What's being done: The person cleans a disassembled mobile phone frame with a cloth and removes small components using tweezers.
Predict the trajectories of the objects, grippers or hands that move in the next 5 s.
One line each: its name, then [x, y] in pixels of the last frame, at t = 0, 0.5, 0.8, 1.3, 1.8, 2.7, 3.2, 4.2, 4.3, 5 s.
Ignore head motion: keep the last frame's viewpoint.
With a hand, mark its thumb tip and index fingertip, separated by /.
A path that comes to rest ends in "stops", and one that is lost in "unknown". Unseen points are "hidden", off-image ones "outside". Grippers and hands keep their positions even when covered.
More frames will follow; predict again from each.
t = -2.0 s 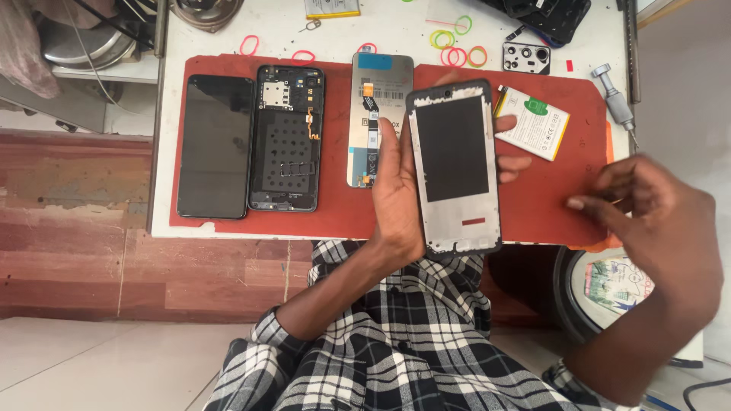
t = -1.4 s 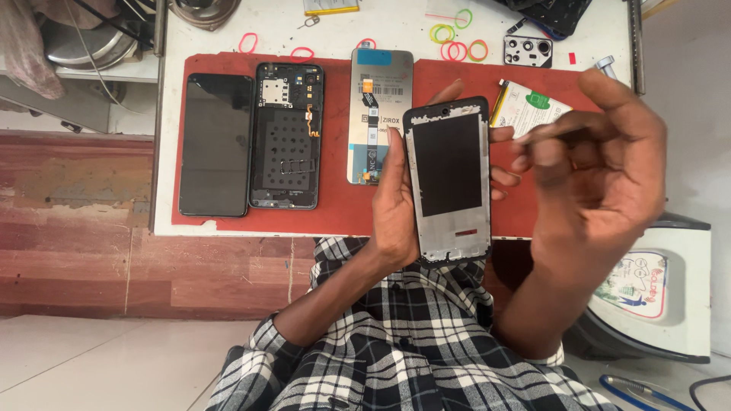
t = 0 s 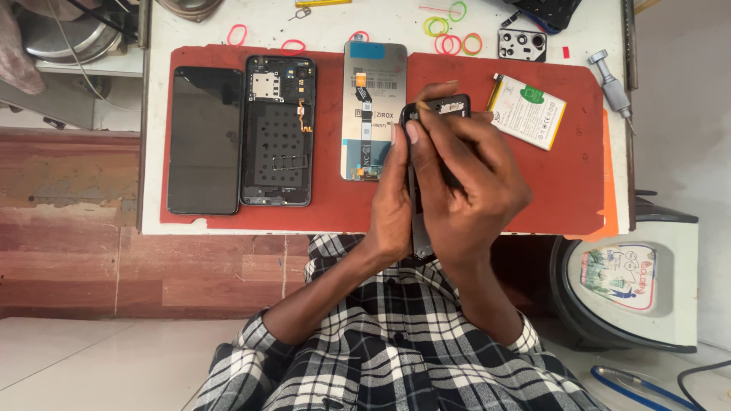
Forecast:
small dark cleaning cloth piece: [420, 107] [418, 118] [421, 115] [423, 117] [425, 129] [410, 167] [401, 193] [420, 180] [434, 150] [425, 109]
left hand: [390, 133]/[443, 110] [397, 154]/[422, 125] [398, 155]/[423, 125] [402, 159]/[418, 127] [413, 152]/[432, 133] [398, 128]/[447, 134] [397, 122]/[450, 122] [399, 138]/[423, 126] [396, 141]/[428, 134] [397, 136]/[437, 141]
right hand: [419, 126]/[429, 109] [425, 127]/[438, 108] [428, 125]/[439, 114] [431, 128]/[444, 118] [430, 140]/[438, 124] [416, 176]/[420, 157] [407, 202]/[410, 183] [429, 198]/[430, 173] [441, 164]/[444, 142] [432, 117]/[439, 95]

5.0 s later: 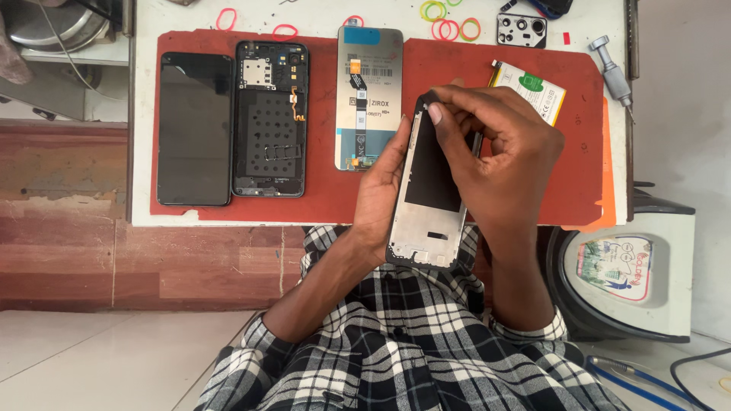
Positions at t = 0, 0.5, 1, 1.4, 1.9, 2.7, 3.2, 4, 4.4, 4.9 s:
small dark cleaning cloth piece: [429, 99] [421, 108] [393, 215] [449, 166] [435, 101] [420, 137] [437, 141] [431, 106] [403, 181] [451, 139]
left hand: [398, 128]/[440, 133] [399, 127]/[438, 135] [400, 113]/[455, 95] [403, 116]/[459, 96] [401, 125]/[447, 135] [403, 126]/[449, 107] [406, 125]/[460, 102] [403, 132]/[444, 135] [393, 115]/[444, 88] [403, 118]/[454, 96]
right hand: [436, 109]/[444, 85] [430, 121]/[433, 96] [401, 236]/[392, 224] [451, 186]/[457, 158] [441, 111]/[453, 91] [422, 152]/[428, 128] [439, 160]/[447, 137] [436, 117]/[445, 94] [406, 204]/[404, 185] [455, 160]/[466, 136]

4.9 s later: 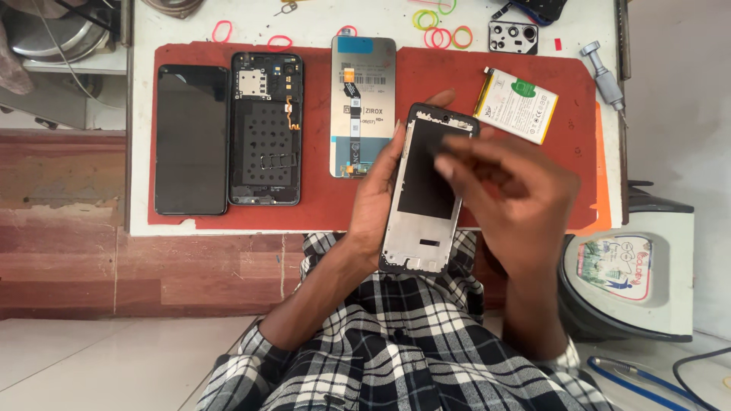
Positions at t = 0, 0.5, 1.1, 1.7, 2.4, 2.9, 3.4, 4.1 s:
small dark cleaning cloth piece: [442, 144] [430, 108] [401, 194] [438, 109] [419, 115] [389, 256] [430, 111] [417, 121]
left hand: [395, 125]/[445, 102] [396, 135]/[442, 140] [391, 124]/[439, 100] [398, 133]/[445, 134] [397, 133]/[438, 134] [386, 123]/[436, 93] [392, 129]/[442, 118] [393, 136]/[435, 120]
right hand: [447, 165]/[457, 141] [433, 119]/[445, 100] [402, 218]/[400, 202] [441, 117]/[452, 96] [424, 125]/[431, 111] [403, 266]/[394, 250] [433, 121]/[444, 100] [423, 133]/[426, 113]

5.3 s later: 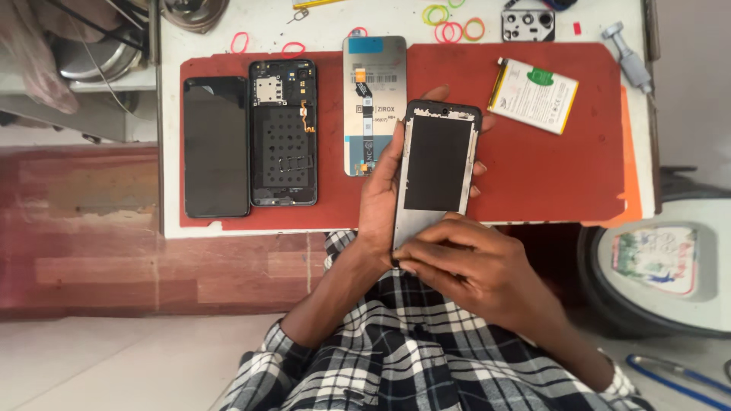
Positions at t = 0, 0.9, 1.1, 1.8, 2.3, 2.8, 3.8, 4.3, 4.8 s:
black and silver phone frame: [435, 186] [426, 190] [429, 191] [449, 212] [475, 152] [462, 155] [463, 162] stops
small dark cleaning cloth piece: [396, 258] [459, 199] [519, 171] hidden hidden hidden [416, 142] [411, 145] [406, 148]
left hand: [392, 123]/[442, 96] [384, 129]/[431, 91] [389, 132]/[433, 92] [396, 138]/[450, 105] [498, 232]/[389, 102] [485, 197]/[428, 131] [467, 194]/[432, 123] [462, 188]/[429, 126] [464, 192]/[426, 139]
right hand: [407, 272]/[400, 253] [482, 213]/[471, 198] [539, 180]/[527, 173] [510, 155]/[506, 153] [570, 133]/[556, 143] [580, 123]/[561, 107] [426, 158]/[435, 138] [421, 161]/[430, 141] [413, 163]/[421, 143]

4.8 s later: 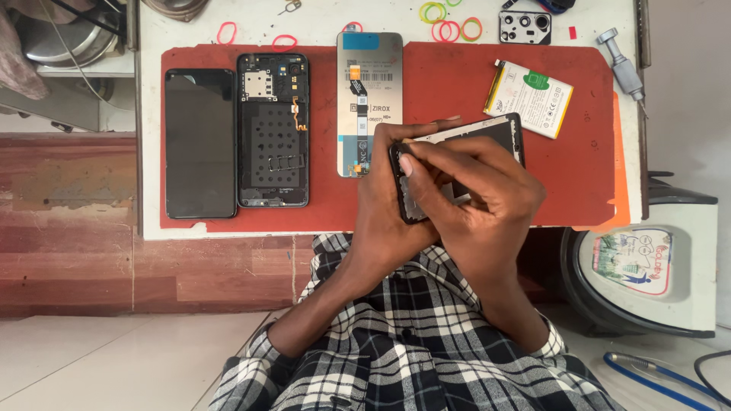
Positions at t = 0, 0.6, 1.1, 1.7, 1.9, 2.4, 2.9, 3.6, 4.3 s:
black and silver phone frame: [458, 167] [457, 167] [451, 169] [455, 170] [456, 172] [456, 171] [451, 178] [459, 177] [460, 184]
small dark cleaning cloth piece: [403, 147] [404, 147] [397, 194] [402, 209] [403, 174] [402, 190] [438, 138] [414, 147] [403, 149]
left hand: [463, 193]/[424, 138] [455, 198]/[420, 137] [454, 204]/[415, 135] [446, 199]/[415, 137] [455, 209]/[416, 136] [449, 209]/[416, 137] [469, 219]/[419, 133] [464, 219]/[433, 141] [450, 220]/[430, 141]
right hand: [411, 163]/[419, 143] [412, 159]/[419, 136] [410, 202]/[403, 183] [415, 218]/[408, 200] [410, 183]/[410, 164] [413, 201]/[409, 181] [448, 154]/[453, 125] [419, 161]/[422, 138] [411, 160]/[419, 136]

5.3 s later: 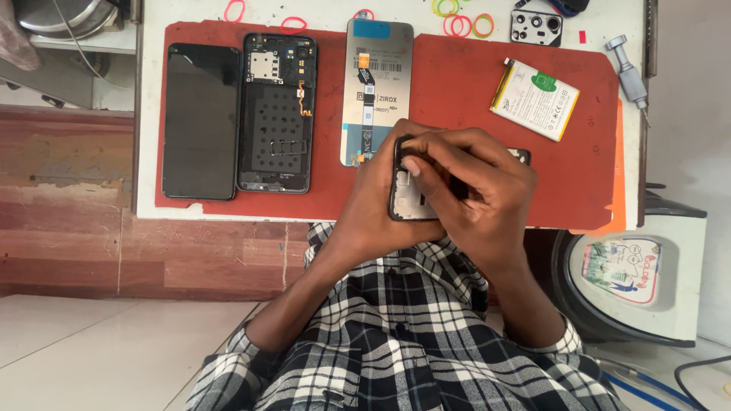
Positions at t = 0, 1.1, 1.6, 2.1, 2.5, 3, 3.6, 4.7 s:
small dark cleaning cloth piece: [405, 151] [399, 175] [398, 180] [396, 212] [417, 154] [409, 150] [400, 157] [394, 214]
left hand: [452, 222]/[441, 149] [453, 228]/[437, 143] [451, 224]/[437, 143] [453, 232]/[436, 148] [460, 231]/[434, 154] [454, 228]/[431, 155] [454, 227]/[428, 157] [444, 225]/[434, 150]
right hand: [410, 161]/[419, 138] [404, 188]/[408, 168] [405, 191]/[407, 171] [410, 221]/[406, 203] [427, 166]/[427, 139] [418, 164]/[423, 140] [407, 171]/[408, 145] [406, 220]/[400, 204]

